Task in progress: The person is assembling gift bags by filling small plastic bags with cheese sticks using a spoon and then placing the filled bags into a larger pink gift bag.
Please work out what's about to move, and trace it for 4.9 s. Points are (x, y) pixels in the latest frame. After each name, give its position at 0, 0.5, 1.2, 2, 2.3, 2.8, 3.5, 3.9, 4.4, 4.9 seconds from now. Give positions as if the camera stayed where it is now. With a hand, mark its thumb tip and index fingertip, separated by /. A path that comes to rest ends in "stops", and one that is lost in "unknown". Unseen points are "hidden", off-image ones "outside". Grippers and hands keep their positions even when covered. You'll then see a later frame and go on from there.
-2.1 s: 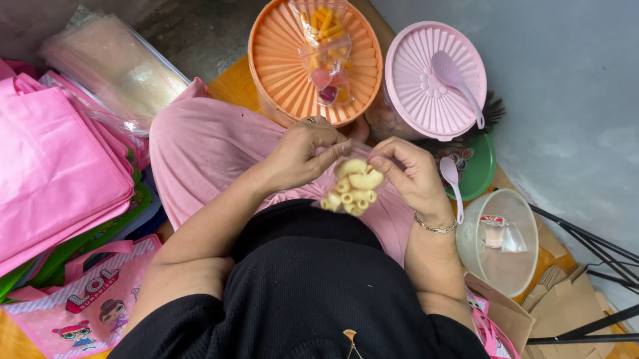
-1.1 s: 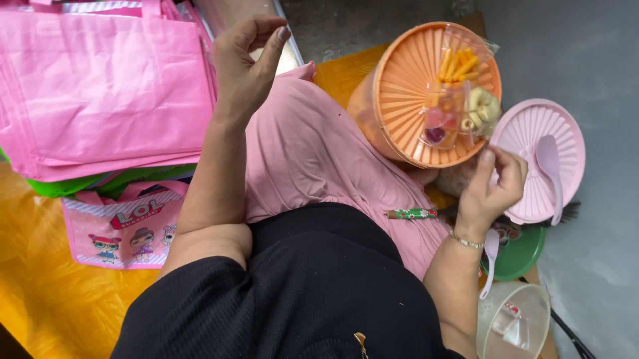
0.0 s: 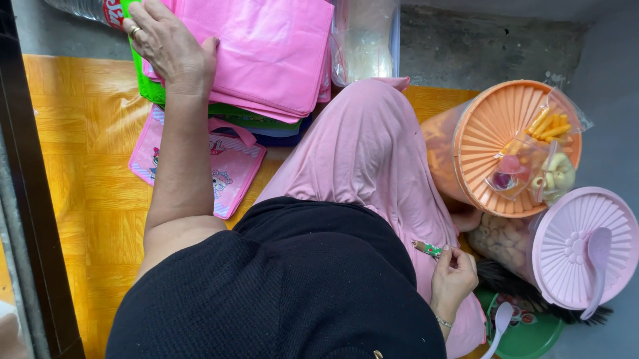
pink LOL gift bag: (250, 50) (254, 39) (535, 168) (516, 202) (494, 207) (486, 211) (491, 216) (510, 254) (494, 254) (545, 277)
left hand: (210, 34)/(158, 8) (216, 22)/(176, 5) (425, 192)/(445, 189) (445, 270)/(497, 269) (472, 247)/(484, 244) (455, 211)/(465, 198) (449, 282)/(465, 248) (447, 294)/(464, 271) (451, 213)/(450, 209) (481, 246)/(498, 244)
right hand: (448, 248)/(448, 251) (447, 245)/(447, 249) (511, 275)/(483, 217) (447, 253)/(450, 251) (412, 258)/(439, 249) (524, 293)/(487, 267) (490, 299)/(460, 287) (514, 317)/(472, 309) (518, 358)/(497, 352) (561, 355)/outside

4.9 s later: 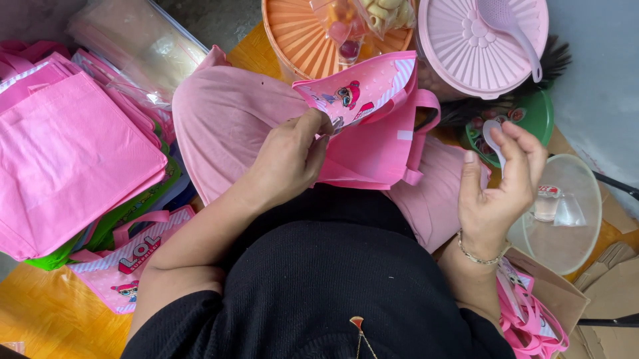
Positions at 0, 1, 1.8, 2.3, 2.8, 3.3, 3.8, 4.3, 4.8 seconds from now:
pink LOL gift bag: (364, 125) (382, 128) (373, 153) (373, 163) (360, 138) (371, 135) (374, 131) (367, 124) (358, 130)
left hand: (321, 144)/(327, 129) (370, 180)/(358, 174) (330, 105)/(338, 140) (363, 167)/(369, 74) (328, 108)/(363, 66) (333, 92)/(342, 68) (337, 94)/(344, 67) (327, 100)/(345, 83) (333, 108)/(338, 85)
right hand: (469, 154)/(493, 130) (444, 205)/(411, 182) (413, 162)/(401, 117) (374, 129)/(371, 129) (359, 173)/(358, 157) (374, 164)/(368, 142) (361, 150)/(354, 122) (379, 143)/(377, 135) (327, 15)/outside

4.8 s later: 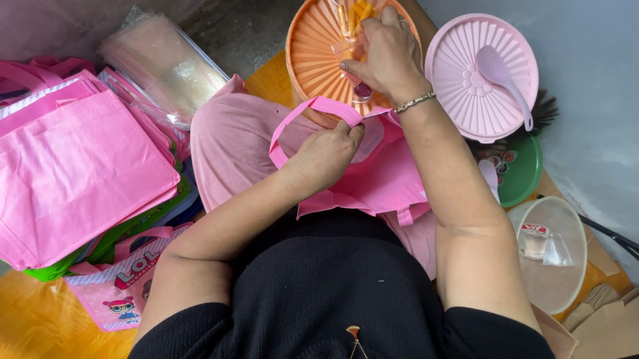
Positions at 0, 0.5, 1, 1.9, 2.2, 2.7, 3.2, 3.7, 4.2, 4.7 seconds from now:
small clear bag of pale macaroni-shaped snacks: (397, 64) (397, 64) (397, 64) (395, 74) (384, 67) (434, 131) (369, 177) (386, 188) (350, 182) (356, 192)
small clear bag of jelly cups: (359, 80) (361, 68) (396, 164) (378, 163) stops
pink LOL gift bag: (369, 168) (371, 165) (366, 167) (382, 162) (378, 159) (374, 162) (354, 163) (365, 164) (373, 163) (374, 171)
left hand: (348, 145)/(354, 126) (344, 147)/(352, 126) (339, 135)/(357, 119) (364, 138)/(369, 127) (356, 137)/(360, 125) (354, 138)/(363, 123) (352, 151)/(365, 124) (347, 161)/(373, 126) (335, 157)/(366, 121) (334, 160)/(367, 127)
right hand: (348, 65)/(363, 35) (363, 49)/(372, 45) (406, 134)/(411, 134) (419, 88)/(420, 86) (372, 94)/(397, 43) (439, 155)/(433, 90) (370, 187)/(362, 156) (381, 170)/(369, 169) (339, 187)/(330, 184) (396, 70)/(394, 54)

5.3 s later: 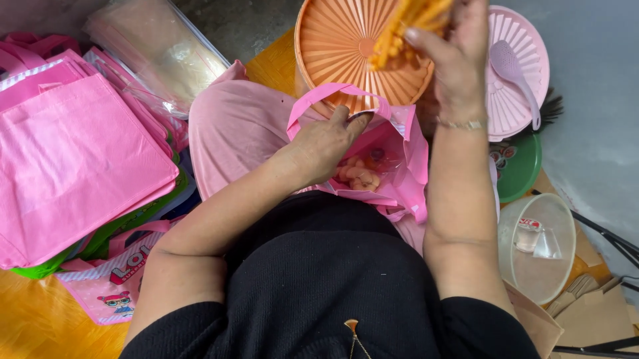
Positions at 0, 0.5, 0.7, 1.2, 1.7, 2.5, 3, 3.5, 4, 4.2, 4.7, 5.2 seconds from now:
small clear bag of orange cheese sticks: (409, 30) (372, 150) (362, 153) (383, 161) stops
pink LOL gift bag: (371, 160) (367, 156) (366, 158) (389, 170) (399, 176) (391, 172) stops
small sealed plastic water cup: (546, 245) (546, 245) (546, 245) (546, 245) (546, 245) (558, 256) (548, 248) (539, 240) (518, 256) (512, 257) (551, 271) (572, 276)
left hand: (334, 146)/(365, 112) (331, 159)/(366, 131) (329, 160)/(365, 130) (330, 172)/(367, 126) (331, 175)/(359, 129) (324, 176)/(350, 131) (329, 174)/(353, 130) (330, 171)/(351, 126) (329, 174)/(348, 129) (327, 175)/(346, 130) (326, 173)/(344, 129) (329, 174)/(350, 132)
right hand: (414, 36)/outside (368, 160)/(379, 138) (352, 168)/(378, 141) (484, 160)/(494, 153) (545, 243)/(567, 250) (514, 239)/(523, 237) (547, 239)/(555, 239) (553, 256)/(552, 246) (500, 249)/(518, 243) (493, 242)/(493, 249) (549, 263)/(549, 257) (563, 266)/(563, 263)

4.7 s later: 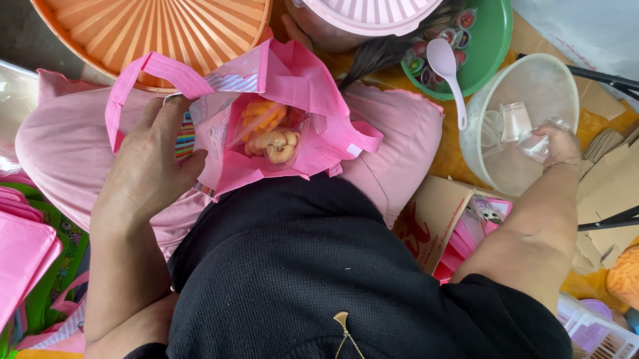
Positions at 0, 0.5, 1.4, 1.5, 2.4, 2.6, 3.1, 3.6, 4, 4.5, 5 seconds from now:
small clear bag of pale macaroni-shaped snacks: (274, 145) (274, 145) (274, 145) (274, 145) (274, 145) (274, 145) (252, 135) hidden hidden hidden hidden
small clear bag of orange cheese sticks: (263, 116) (263, 116) (263, 116) (263, 116) (263, 116) (263, 116) (255, 97) hidden hidden hidden hidden
pink LOL gift bag: (278, 120) (278, 119) (259, 110) (261, 111) (283, 112) (285, 112) (272, 117) (270, 100) (267, 101) (274, 96) (270, 89)
small sealed plastic water cup: (539, 144) (562, 141) (219, 149) (221, 159) (237, 142) (237, 142) hidden hidden hidden hidden hidden
left hand: (197, 159)/(186, 98) (199, 159)/(193, 99) (187, 149)/(196, 85) (197, 149)/(193, 86) (212, 122)/(184, 89) (218, 123)/(209, 119) (223, 111)/(228, 105) (271, 126)/(274, 127) (270, 131)/(274, 134) (256, 131)/(258, 126) (225, 157)/(72, 97)
right hand: (542, 131)/(542, 124) (557, 130)/(557, 126) (235, 158)/(209, 134) (241, 167)/(209, 143) (360, 148)/(351, 132) (349, 134)/(349, 134) (300, 140)/(291, 140) (268, 115)/(272, 118) (266, 114)/(266, 106) (268, 112)/(276, 109) (266, 3)/(301, 8)

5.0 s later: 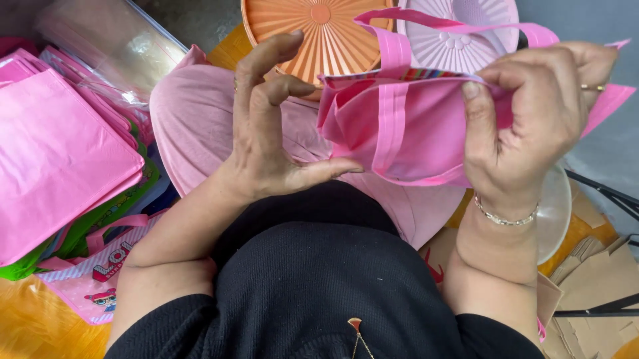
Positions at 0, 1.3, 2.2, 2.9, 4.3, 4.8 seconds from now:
pink LOL gift bag: (429, 125) (375, 6) (405, 23) (393, 17) (396, 15) outside
feather duster with green handle: (451, 117) (451, 117) (451, 117) (456, 116) (616, 136) (299, 39)
left hand: (365, 161)/(305, 86) outside outside (315, 50)/outside outside outside
right hand: (465, 75)/(477, 84) outside (429, 100)/(412, 60) (352, 147)/(365, 142) (458, 177)/(489, 175) (366, 154)/(373, 134)

